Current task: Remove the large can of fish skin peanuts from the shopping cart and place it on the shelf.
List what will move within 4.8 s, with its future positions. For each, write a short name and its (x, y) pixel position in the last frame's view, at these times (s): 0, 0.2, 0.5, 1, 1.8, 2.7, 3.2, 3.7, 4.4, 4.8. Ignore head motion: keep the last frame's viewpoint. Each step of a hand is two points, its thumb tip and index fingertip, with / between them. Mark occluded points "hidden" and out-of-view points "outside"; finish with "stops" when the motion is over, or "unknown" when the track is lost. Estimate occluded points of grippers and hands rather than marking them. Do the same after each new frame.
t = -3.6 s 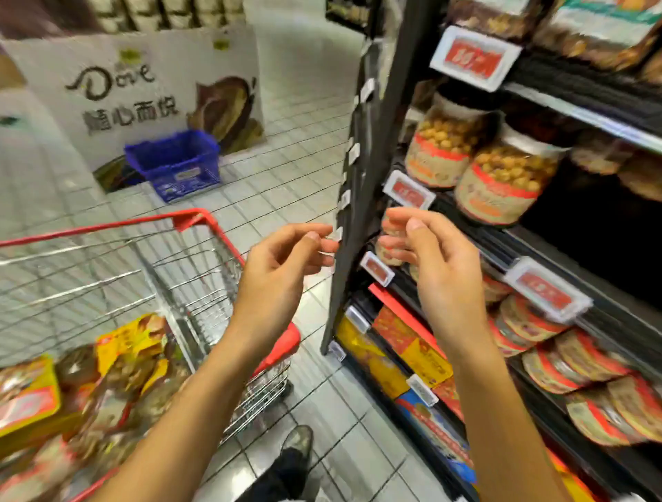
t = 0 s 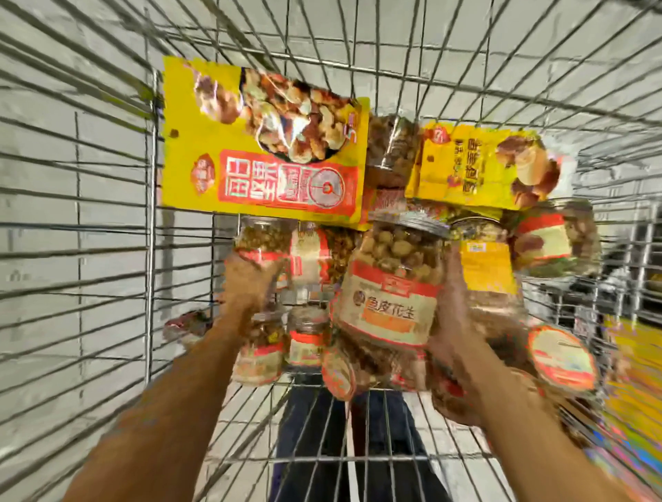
large jar of fish skin peanuts: hidden (375, 277) (388, 280) (390, 256) (369, 257) hidden hidden hidden hidden hidden
large jar of fish skin peanuts: hidden (265, 243) (266, 267) (263, 265) (275, 264) hidden hidden hidden hidden hidden

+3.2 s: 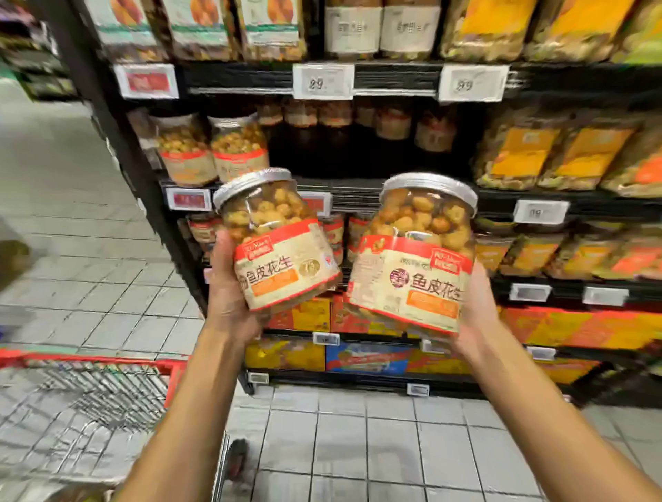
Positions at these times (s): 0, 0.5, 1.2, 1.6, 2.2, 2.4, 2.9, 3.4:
large jar of fish skin peanuts: (416, 257) (408, 182) (397, 164) (382, 146) (377, 149) stops
large jar of fish skin peanuts: (277, 243) (305, 155) (312, 151) (312, 150) (312, 150) (312, 150) (300, 148) (291, 146)
left hand: (247, 230)/(295, 220) (298, 144)/(298, 146) (303, 144)/(280, 138) (351, 144)/(355, 143) (346, 153)/(352, 151) (312, 165)/(323, 160) (279, 166)/(280, 161) (330, 147)/(339, 145)
right hand: (449, 231)/(415, 239) (428, 168)/(397, 173) (430, 142)/(400, 144) (409, 120)/(387, 132) (415, 144)/(393, 160) (400, 151)/(384, 154) (330, 153)/(325, 155) (424, 138)/(406, 143)

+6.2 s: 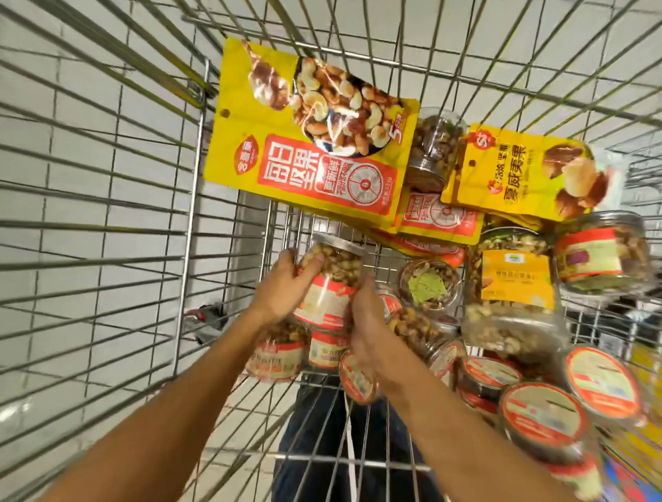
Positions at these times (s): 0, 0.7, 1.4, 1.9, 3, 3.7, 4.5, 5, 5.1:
large jar of fish skin peanuts: (329, 282) (368, 295) (370, 279) hidden hidden hidden hidden hidden hidden
large jar of fish skin peanuts: (277, 350) (278, 338) (293, 306) hidden hidden hidden hidden hidden hidden
left hand: (329, 255)/(309, 256) (295, 339)/(273, 340) (304, 284)/(293, 294) unknown
right hand: (365, 268)/(331, 278) (402, 264)/(365, 285) (393, 248)/(357, 259) unknown

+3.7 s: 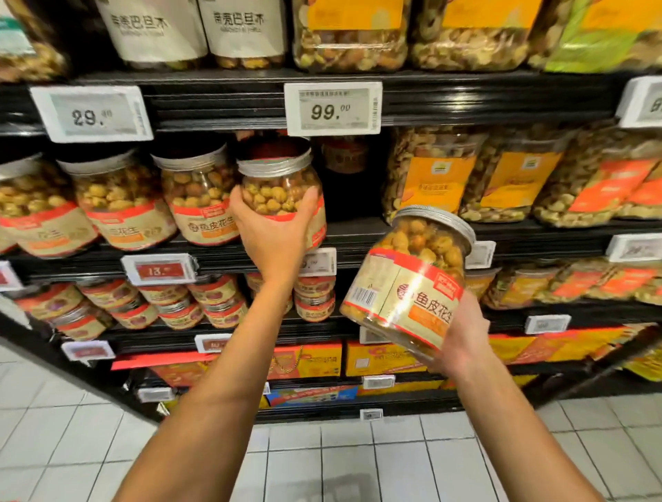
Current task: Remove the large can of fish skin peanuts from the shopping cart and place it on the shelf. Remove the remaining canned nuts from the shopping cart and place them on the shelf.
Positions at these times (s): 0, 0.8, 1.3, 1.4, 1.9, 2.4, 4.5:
large jar of fish skin peanuts: (410, 282) (339, 251) (285, 221) (285, 214) (294, 189) stops
large jar of fish skin peanuts: (281, 195) (276, 142) (276, 142) (276, 142) hidden hidden hidden
left hand: (313, 189)/(244, 184) (331, 246)/(320, 228) (221, 226)/(245, 205) (220, 220)/(254, 198) (213, 212)/(253, 205) (230, 211)/(261, 207) outside
right hand: (431, 272)/(426, 291) (396, 225)/(350, 232) (355, 205)/(323, 202) (356, 193)/(321, 193) (355, 186)/(333, 195) (339, 186)/(326, 195) outside

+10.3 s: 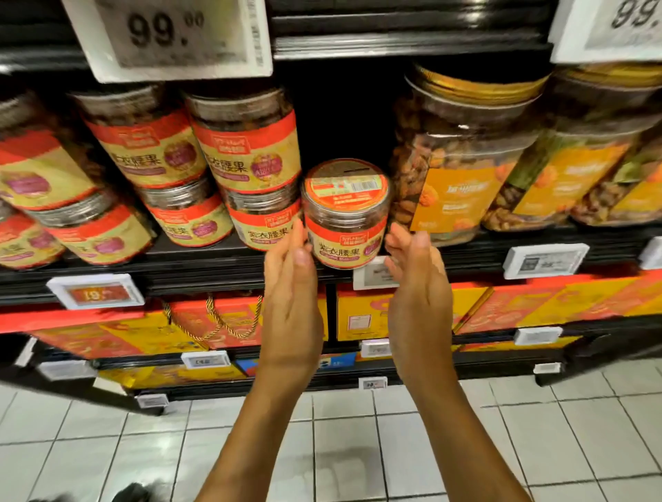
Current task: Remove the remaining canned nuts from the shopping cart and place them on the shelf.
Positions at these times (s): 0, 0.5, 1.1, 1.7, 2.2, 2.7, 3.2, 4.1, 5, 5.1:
small jar of cashews with red and cream label: (345, 215) (329, 204) (329, 204) (329, 204) (329, 204) (329, 204) (329, 204) hidden hidden hidden
right hand: (414, 239)/(384, 222) (393, 213)/(357, 212) unknown

